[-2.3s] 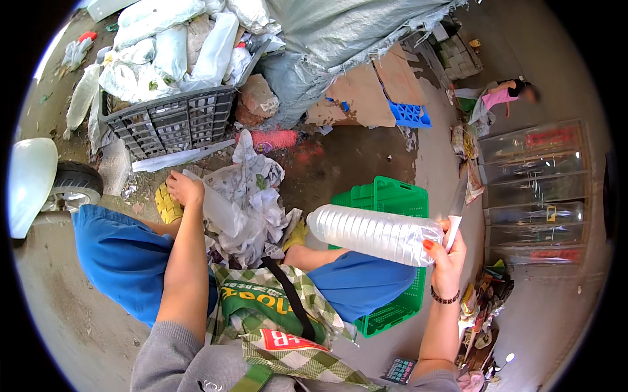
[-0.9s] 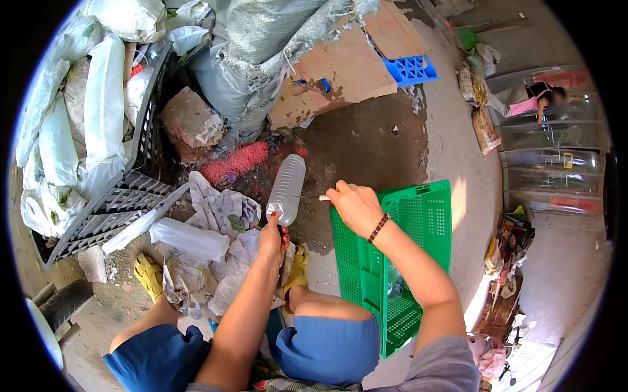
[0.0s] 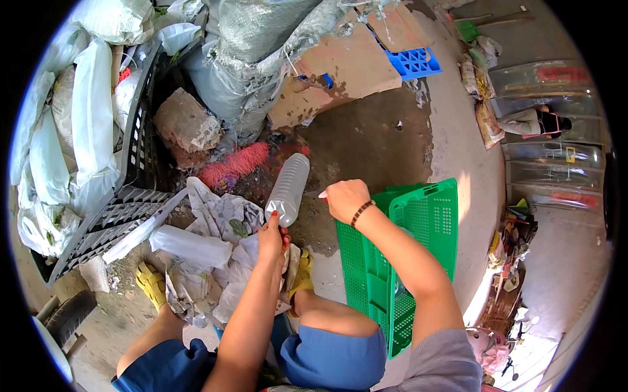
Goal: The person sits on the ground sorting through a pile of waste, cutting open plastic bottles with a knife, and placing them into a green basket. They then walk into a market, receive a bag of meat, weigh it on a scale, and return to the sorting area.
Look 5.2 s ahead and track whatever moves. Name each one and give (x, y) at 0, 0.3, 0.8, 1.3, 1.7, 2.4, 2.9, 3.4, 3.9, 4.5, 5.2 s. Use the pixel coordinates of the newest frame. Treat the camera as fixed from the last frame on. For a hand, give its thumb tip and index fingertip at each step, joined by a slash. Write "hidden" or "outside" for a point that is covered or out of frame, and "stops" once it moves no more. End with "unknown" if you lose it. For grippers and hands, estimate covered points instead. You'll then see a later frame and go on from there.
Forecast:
white-handled knife: (323, 195) (302, 198) (316, 160) (338, 148) (359, 135) (409, 133) (407, 135) (415, 138) (424, 144) (432, 146) (422, 137)
clear ribbed plastic bottle: (287, 190) (286, 188) (290, 184) (311, 174) (333, 157) (349, 144) (353, 144) (364, 141) (353, 136) (360, 131) (349, 135)
left hand: (276, 212)/(278, 221) (270, 211)/(273, 218) (277, 206)/(282, 214) (306, 193)/(297, 190) (312, 189)/(299, 155) (324, 140)/(328, 135) (347, 159)/(361, 125) (360, 143)/(366, 135) (344, 149)/(356, 119) (346, 128)/(345, 116) (359, 145)/(357, 127)
right hand: (335, 197)/(336, 200) (318, 200)/(321, 202) (325, 164)/(326, 163) (324, 191)/(333, 186) (347, 156)/(360, 157) (394, 144)/(397, 155) (394, 144)/(392, 152) (401, 143)/(397, 149) (412, 148)/(404, 151) (419, 147)/(411, 151) (410, 139)/(402, 146)

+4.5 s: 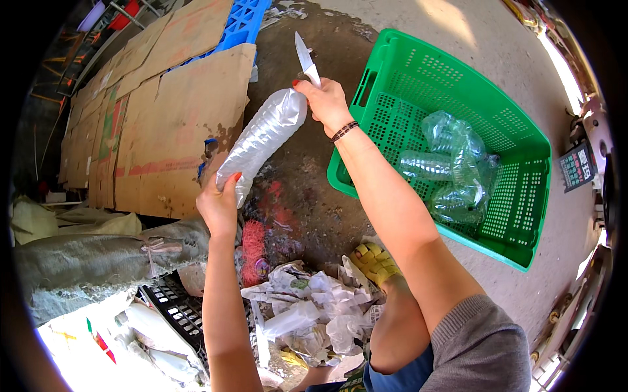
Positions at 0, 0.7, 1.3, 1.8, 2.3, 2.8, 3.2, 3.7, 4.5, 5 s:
white-handled knife: (307, 61) (289, 73) (274, 80) (402, 54) (514, 62) (541, 97) outside (320, 359) (324, 330) (336, 297)
clear ribbed plastic bottle: (263, 142) (262, 157) (270, 166) (442, 87) (454, 208) stops
green plastic bottle: hidden hidden hidden hidden hidden hidden outside (312, 356) (347, 332) (353, 319)
white plastic and paper wrapping: hidden hidden hidden (141, 366) (141, 366) (135, 370) outside (306, 359) (350, 339) (345, 323)
left hand: (236, 179)/(226, 171) (258, 172)/(242, 161) (266, 191)/(239, 167) (208, 376)/(199, 369) (159, 364)/(144, 370) (156, 377)/(144, 383) outside (269, 348)/(276, 332) (350, 332)/(337, 324) (345, 325)/(342, 324)
right hand: (297, 84)/(302, 95) (282, 96)/(292, 104) (282, 111)/(282, 112) (519, 92)/(515, 80) (516, 116)/(514, 95) (519, 165)/(519, 94) outside (336, 374)/(340, 356) (346, 330)/(343, 323) (346, 309)/(345, 304)

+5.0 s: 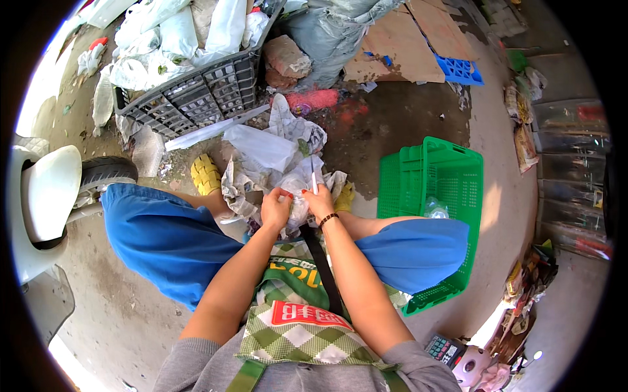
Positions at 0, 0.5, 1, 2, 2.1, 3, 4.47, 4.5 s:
white-handled knife: (314, 178) (292, 178) (321, 175) (307, 192) (303, 192) (299, 173) stops
green plastic bottle: (296, 203) (294, 203) (299, 200) (289, 196) (286, 195) (287, 189) (288, 184) (287, 181)
white plastic and paper wrapping: (295, 196) (294, 207) (295, 192) (289, 186) (285, 186) (286, 197) (282, 190) (283, 186)
left hand: (291, 198)/(286, 196) (286, 190)/(288, 192) (291, 191)/(287, 194) (286, 197)/(290, 188) (290, 199)/(280, 187) (272, 195)/(275, 183) (290, 197)/(283, 182) (290, 195)/(283, 181)
right hand: (305, 191)/(306, 190) (294, 192)/(302, 190) (313, 178)/(311, 178) (295, 208)/(301, 202) (293, 207)/(298, 202) (301, 191)/(301, 186) (297, 179)/(307, 175) (296, 178)/(307, 174)

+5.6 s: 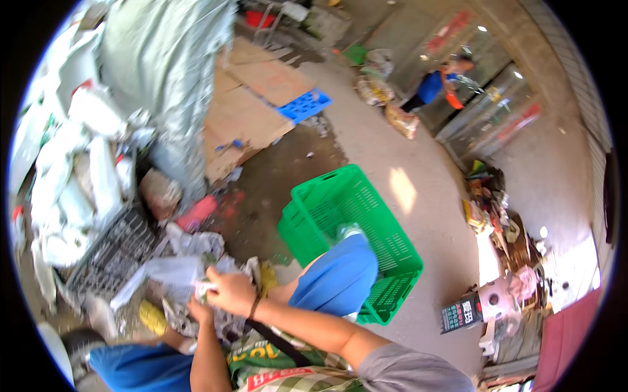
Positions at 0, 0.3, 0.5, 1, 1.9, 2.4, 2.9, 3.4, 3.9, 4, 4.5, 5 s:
white-handled knife: (199, 284) (221, 239) (214, 239) (220, 288) (214, 303) (232, 280) (226, 299) (247, 292) (248, 236) (252, 216) (238, 197) (259, 208)
green plastic bottle: (204, 284) (227, 272) (218, 269) (216, 291) (226, 291) (237, 290) (230, 297) (237, 289) (242, 274) (245, 257) (246, 203) (237, 221)
white plastic and paper wrapping: (201, 291) (206, 275) (200, 278) (194, 282) (202, 276) (200, 279) (205, 285) (203, 276) (204, 278) (205, 279) (191, 283) (191, 283)
left hand: (206, 298)/(199, 291) (192, 293)/(188, 288) (195, 288)/(215, 296) (205, 284)/(217, 277) (210, 277)/(223, 273) (196, 281)/(200, 275) (217, 289)/(235, 286) (206, 275)/(216, 275) (208, 289)/(194, 284) (207, 289)/(194, 283) (230, 233)/(232, 232) (224, 232)/(234, 235)
right hand: (210, 291)/(213, 279) (229, 264)/(243, 256) (225, 261)/(239, 254) (221, 301)/(230, 294) (229, 308)/(234, 300) (240, 300)/(250, 292) (235, 307)/(241, 298) (248, 302)/(255, 292) (263, 257)/(275, 248) (266, 236)/(278, 227) (248, 205)/(253, 195) (262, 208)/(264, 208)

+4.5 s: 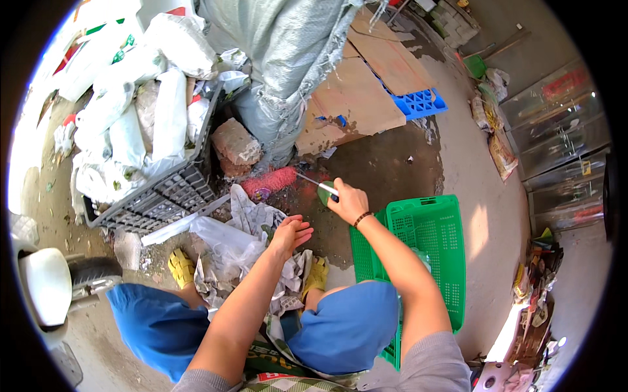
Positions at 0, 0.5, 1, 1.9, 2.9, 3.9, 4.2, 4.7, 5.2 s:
white-handled knife: (320, 184) (340, 205) (320, 201) hidden (339, 181) (344, 169) (372, 146) (416, 158) (412, 158)
green plastic bottle: (328, 194) (309, 216) (309, 217) (311, 210) (304, 213) (327, 188) (329, 176) (341, 167) (332, 164)
left hand: (297, 220)/(300, 216) (290, 212)/(300, 217) (298, 210)/(308, 218) (305, 197)/(310, 201) (298, 200)/(301, 204) (336, 182)/(339, 190) (330, 185)/(325, 158) (338, 158)/(345, 153) (335, 161)/(338, 149)
right hand: (329, 197)/(338, 188) (344, 207)/(346, 207) (328, 199)/(330, 202) (333, 189)/(335, 191) (350, 180)/(352, 182) (352, 176)/(359, 167) (372, 157)/(376, 155) (399, 162)/(400, 162) (397, 163)/(395, 165)

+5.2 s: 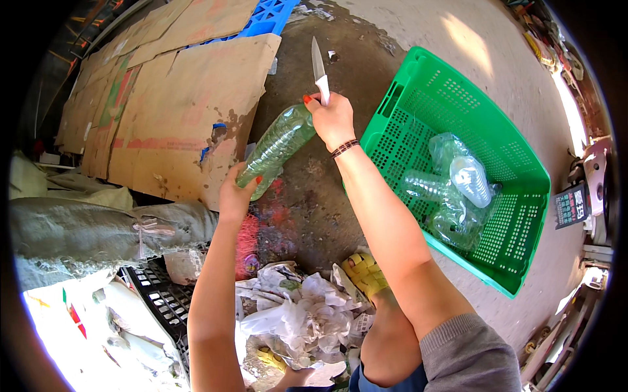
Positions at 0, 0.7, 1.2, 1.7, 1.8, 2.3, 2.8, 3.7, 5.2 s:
white-handled knife: (320, 73) (320, 73) (338, 64) (410, 93) (423, 100) (531, 183) hidden (275, 319) (291, 326)
green plastic bottle: (279, 147) (273, 144) (309, 117) (475, 82) (490, 98) (481, 209) stops
bottle wrapped in white plastic: (99, 315) (99, 315) (99, 315) (124, 364) (126, 360) (103, 328) (115, 387) (269, 336) (286, 336)
left hand: (256, 180)/(246, 164) (237, 183)/(232, 178) (231, 318)/(216, 297) (126, 350)/(106, 354) (126, 343)/(104, 344) (124, 359)/(119, 356) unknown
right hand: (310, 101)/(312, 104) (307, 98)/(310, 104) (328, 87)/(329, 86) (566, 141)/(575, 116) (564, 155)/(575, 132) (526, 207)/(530, 192) outside (293, 331)/(295, 324) (300, 331)/(301, 325)

